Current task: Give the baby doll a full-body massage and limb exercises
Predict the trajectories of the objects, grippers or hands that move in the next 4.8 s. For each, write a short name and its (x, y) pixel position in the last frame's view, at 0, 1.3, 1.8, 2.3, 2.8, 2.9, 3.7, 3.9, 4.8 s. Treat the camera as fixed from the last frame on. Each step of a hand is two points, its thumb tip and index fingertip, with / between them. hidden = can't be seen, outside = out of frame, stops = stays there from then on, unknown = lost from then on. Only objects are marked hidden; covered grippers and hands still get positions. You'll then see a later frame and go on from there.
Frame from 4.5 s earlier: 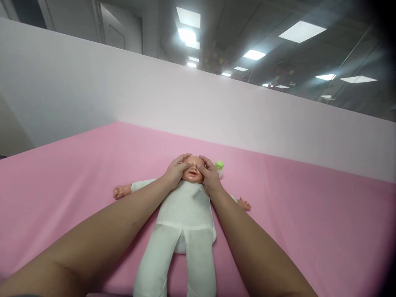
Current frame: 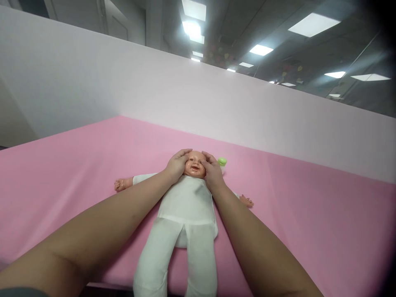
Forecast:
left hand: (191, 156)/(192, 151) (196, 159)/(192, 152) (193, 157)/(193, 152) (194, 158)/(193, 151) (193, 158)/(193, 152) (191, 157)/(193, 152) (196, 158)/(194, 152) (191, 156)/(194, 151) (192, 164)/(188, 154)
right hand: (201, 160)/(202, 152) (199, 160)/(203, 153) (203, 157)/(202, 154) (201, 160)/(203, 153) (204, 158)/(203, 154) (204, 159)/(203, 154) (201, 158)/(203, 154) (206, 159)/(203, 154) (193, 168)/(199, 159)

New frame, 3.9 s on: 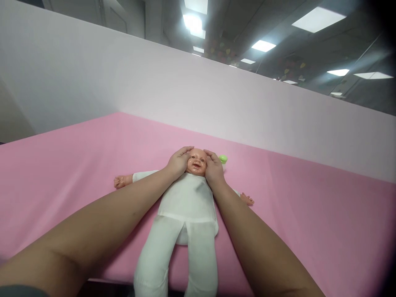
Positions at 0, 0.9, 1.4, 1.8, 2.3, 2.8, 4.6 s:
left hand: (192, 153)/(194, 149) (193, 161)/(188, 151) (195, 164)/(189, 158) (194, 163)/(189, 159) (190, 161)/(189, 159) stops
right hand: (207, 157)/(204, 151) (193, 165)/(200, 156) (197, 164)/(201, 155) (195, 164)/(203, 153) (198, 163)/(204, 154) (197, 164)/(204, 154) (204, 163)/(204, 157)

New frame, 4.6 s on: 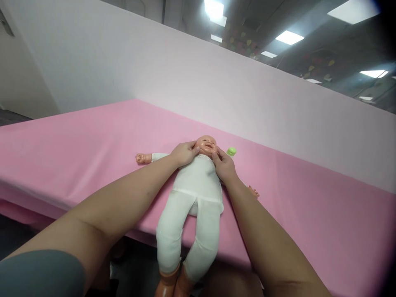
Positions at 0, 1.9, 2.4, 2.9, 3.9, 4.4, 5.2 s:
left hand: (199, 148)/(201, 145) (207, 152)/(200, 143) (203, 149)/(198, 141) (204, 148)/(198, 143) (199, 143)/(197, 142) (207, 152)/(200, 144) (204, 149)/(200, 143)

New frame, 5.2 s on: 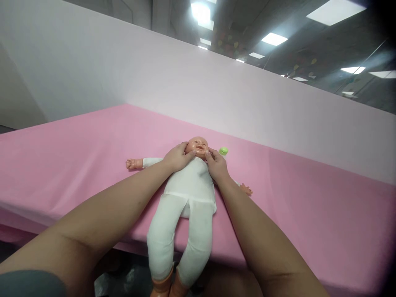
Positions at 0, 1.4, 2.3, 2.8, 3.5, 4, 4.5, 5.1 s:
right hand: (206, 151)/(205, 148) (224, 155)/(223, 145) unknown

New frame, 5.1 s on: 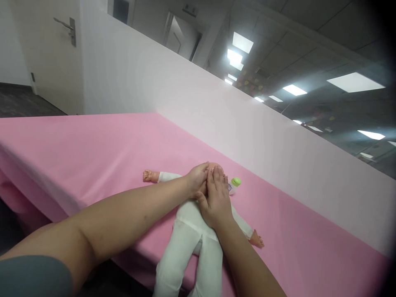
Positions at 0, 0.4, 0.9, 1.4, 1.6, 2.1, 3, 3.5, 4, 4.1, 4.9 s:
left hand: (212, 163)/(226, 171) (199, 154)/(213, 159) (210, 163)/(222, 169) (205, 161)/(214, 163) (207, 159)/(217, 164) (202, 154)/(213, 158) (202, 152)/(214, 156) (211, 163)/(224, 173) (207, 163)/(214, 170) (204, 165)/(209, 173) (214, 174)/(215, 181)
right hand: (196, 191)/(209, 169) (189, 201)/(195, 174) (193, 191)/(207, 169) (190, 200)/(192, 175) (189, 201)/(193, 175) (195, 190)/(202, 171) (193, 198)/(201, 172) (193, 199)/(209, 170) (199, 193)/(214, 169) (200, 192)/(211, 168) (217, 222)/(213, 197)

